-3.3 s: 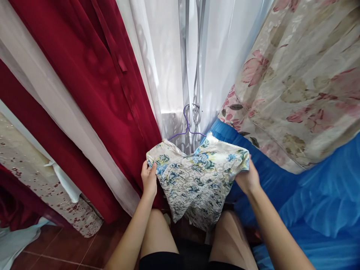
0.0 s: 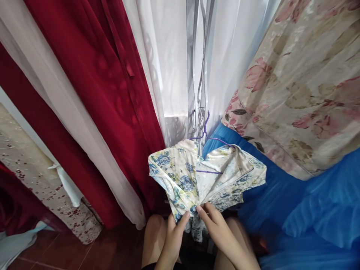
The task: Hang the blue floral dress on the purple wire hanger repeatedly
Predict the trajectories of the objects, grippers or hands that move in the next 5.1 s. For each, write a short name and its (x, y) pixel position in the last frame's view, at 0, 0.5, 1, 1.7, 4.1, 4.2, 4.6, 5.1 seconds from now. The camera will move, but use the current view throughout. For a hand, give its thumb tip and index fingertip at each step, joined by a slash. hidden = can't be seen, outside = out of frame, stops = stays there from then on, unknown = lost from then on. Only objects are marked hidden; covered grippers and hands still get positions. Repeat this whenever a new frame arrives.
blue floral dress: (197, 187) (199, 187) (205, 185) (205, 180) (230, 209) (224, 217) (218, 236) (225, 223)
left hand: (185, 211)/(183, 202) (193, 214)/(191, 208) (200, 218)/(198, 213) (209, 217)/(210, 221) (221, 195)/(222, 200) (222, 195)/(223, 199) (210, 228)/(212, 232) (174, 202)/(179, 202)
right hand: (198, 207)/(199, 215) (207, 206)/(208, 219) (207, 211)/(207, 227) (210, 179)/(209, 189) unknown

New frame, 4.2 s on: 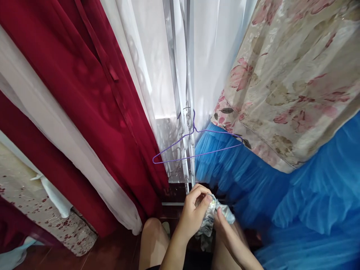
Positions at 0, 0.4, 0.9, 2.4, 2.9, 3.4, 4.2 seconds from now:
blue floral dress: (214, 216) (209, 235) (216, 222) (197, 191) (208, 189) (202, 188) (218, 203)
purple wire hanger: (196, 142) (196, 142) (196, 142) (196, 142) (196, 142) (196, 142) (213, 146)
left hand: (210, 194)/(212, 199) (201, 229)/(204, 232) (168, 205)/(173, 204) (165, 151)/(172, 146) (157, 149)/(161, 147) (149, 158)/(147, 153) (165, 169)/(165, 150)
right hand: (211, 213)/(203, 213) (214, 233)/(211, 230) (236, 201)/(236, 200) (230, 157)/(246, 139) (240, 158)/(241, 168) (230, 165)/(226, 179) (287, 200)/(277, 201)

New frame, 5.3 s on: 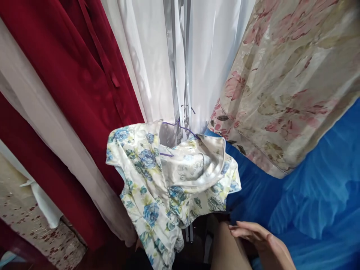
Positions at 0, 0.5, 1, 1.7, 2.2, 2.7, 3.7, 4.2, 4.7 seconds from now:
blue floral dress: hidden (183, 210) (173, 198) (178, 205) (184, 210) (183, 199) (184, 204) (181, 209) (191, 207)
right hand: (265, 233)/(238, 225) (240, 227)/(222, 228) (206, 224)/(200, 233) (196, 219)/(204, 232) (210, 233)/(217, 248) (203, 243)/(209, 255) (194, 174)/(198, 182) (185, 184)/(194, 189) (195, 201)/(199, 209)

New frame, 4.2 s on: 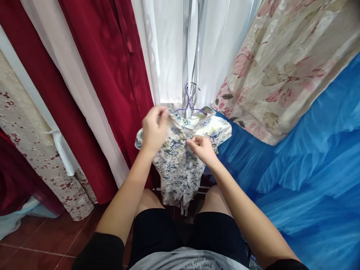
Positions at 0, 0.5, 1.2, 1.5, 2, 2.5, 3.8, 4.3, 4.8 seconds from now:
blue floral dress: (181, 156) (189, 161) (187, 194) (191, 196) (211, 168) (190, 165) (185, 145) (139, 190) (193, 155)
purple wire hanger: (189, 110) (189, 110) (189, 110) (189, 110) (189, 110) (189, 110) (157, 104) (155, 130) (215, 105)
right hand: (186, 140)/(193, 146) (193, 156)/(196, 163) (192, 178)/(184, 174) (193, 182)/(193, 183) (231, 123)/(231, 127) (210, 120)/(204, 116) (231, 102)/(209, 115) (196, 156)/(199, 122) (239, 134)/(249, 123)

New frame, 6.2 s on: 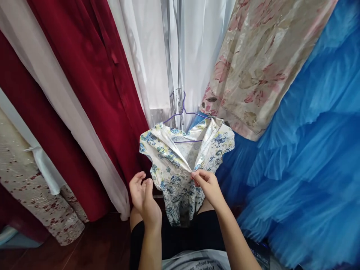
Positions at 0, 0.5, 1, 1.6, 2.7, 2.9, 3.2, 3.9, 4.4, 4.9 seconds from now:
blue floral dress: (183, 169) (185, 166) (184, 162) (183, 157) (180, 153) (186, 155) (195, 163) (197, 188) (207, 195) (180, 165)
right hand: (192, 172)/(192, 181) (191, 173)/(192, 182) (191, 173)/(191, 181) (189, 140)/(188, 146) (184, 147)/(183, 153) (184, 149)/(182, 155) (214, 159)/(211, 162) (201, 163)/(188, 167) (221, 180)/(222, 180) (205, 144)/(203, 129)

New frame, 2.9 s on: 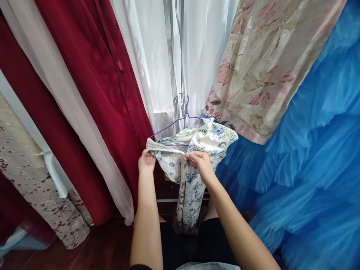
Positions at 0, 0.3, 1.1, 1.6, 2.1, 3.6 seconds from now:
blue floral dress: (190, 159) (200, 168) (203, 195) (214, 202) (184, 169) (189, 171)
left hand: (148, 150)/(148, 154) (164, 164)/(165, 166) (200, 171)/(204, 171) (192, 198)/(185, 201) (149, 149)/(149, 149) (151, 150)/(150, 146)
right hand: (188, 154)/(187, 160) (219, 164)/(217, 167) (206, 168)/(192, 172) (228, 186)/(229, 187) (210, 148)/(207, 133) (227, 127)/(216, 135)

